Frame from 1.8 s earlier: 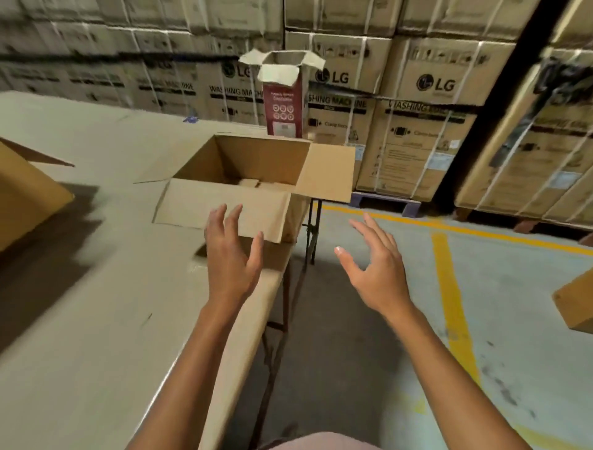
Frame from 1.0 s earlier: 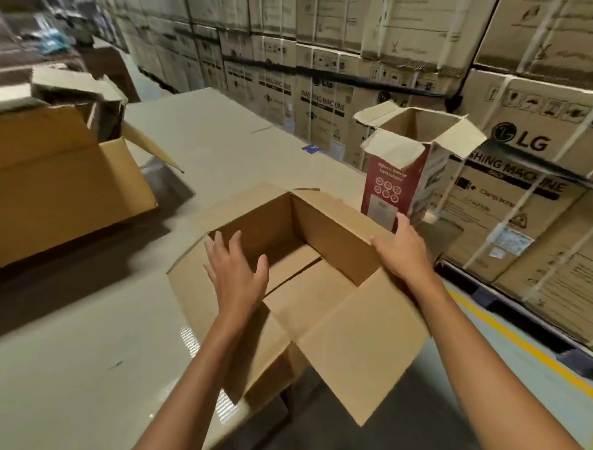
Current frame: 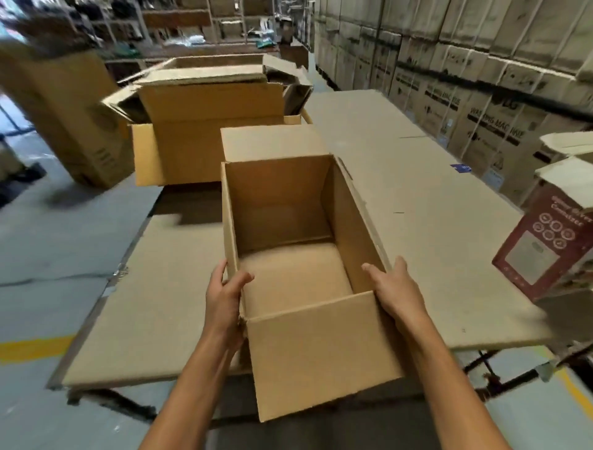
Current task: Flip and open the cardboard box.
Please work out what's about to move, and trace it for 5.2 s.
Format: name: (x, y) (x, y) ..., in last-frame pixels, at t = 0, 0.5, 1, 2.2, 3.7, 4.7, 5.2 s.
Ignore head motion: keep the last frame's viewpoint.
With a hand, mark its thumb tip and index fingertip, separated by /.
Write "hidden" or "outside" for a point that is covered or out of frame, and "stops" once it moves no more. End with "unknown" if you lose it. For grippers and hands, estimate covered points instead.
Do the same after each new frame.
open brown cardboard box: (296, 255) outside outside outside (89, 7) (212, 55) (212, 75)
left hand: (252, 274)/(243, 259) outside outside outside (59, 23)/(77, 29) (184, 37)/(191, 33) (193, 49)/(199, 39)
right hand: (366, 263)/(390, 258) (31, 335)/(86, 319) outside outside (45, 18)/(50, 7) (164, 46)/(174, 43) (164, 43)/(168, 29)

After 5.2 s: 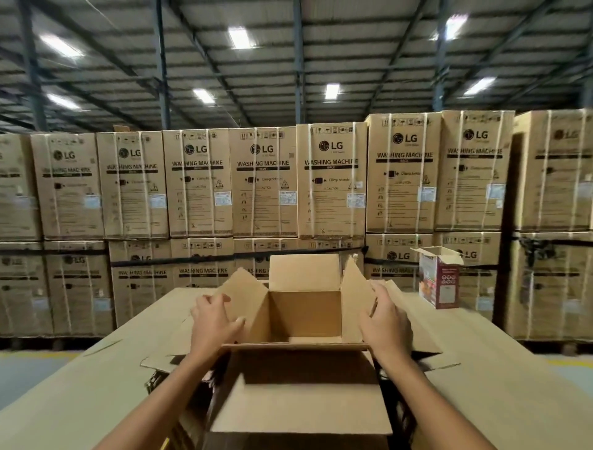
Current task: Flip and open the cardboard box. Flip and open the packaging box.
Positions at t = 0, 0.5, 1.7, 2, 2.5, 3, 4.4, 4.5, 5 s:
open brown cardboard box: (301, 329) (309, 335) (294, 308) stops
left hand: (245, 318)/(230, 301) (245, 309)/(252, 334) outside/(558, 336) unknown
right hand: (367, 304)/(371, 281) (350, 320)/(352, 335) outside unknown

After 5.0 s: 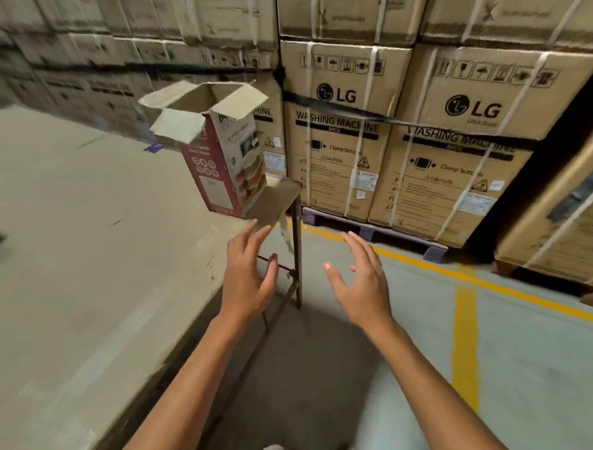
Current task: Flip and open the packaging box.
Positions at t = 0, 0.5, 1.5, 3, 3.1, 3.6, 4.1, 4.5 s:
small maroon printed packaging box: (221, 153) (228, 156) (190, 163) outside outside hidden hidden hidden
left hand: (275, 255)/(269, 227) (198, 103)/(185, 74) (152, 122)/(158, 121) unknown
right hand: (328, 262)/(343, 232) (254, 110)/(264, 90) (182, 84)/(188, 94) unknown

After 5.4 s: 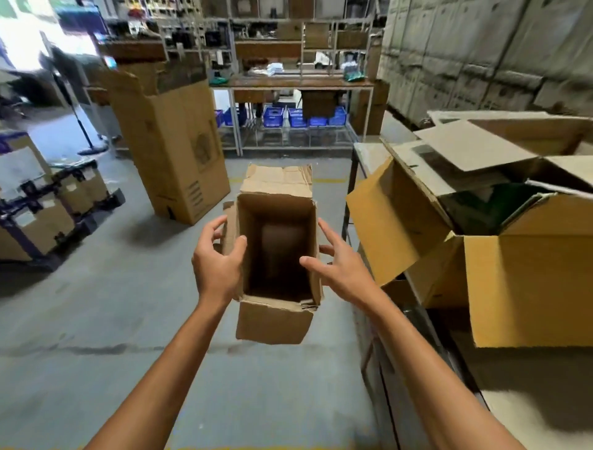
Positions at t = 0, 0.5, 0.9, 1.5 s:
small maroon printed packaging box: (276, 252) (329, 101) (418, 42) (544, 92)
left hand: (241, 233)/(225, 214) (306, 86)/(299, 67) (395, 32)/(391, 6) (532, 72)/(537, 59)
right hand: (301, 255)/(320, 213) (354, 106)/(381, 69) (440, 42)/(490, 1) (575, 84)/outside

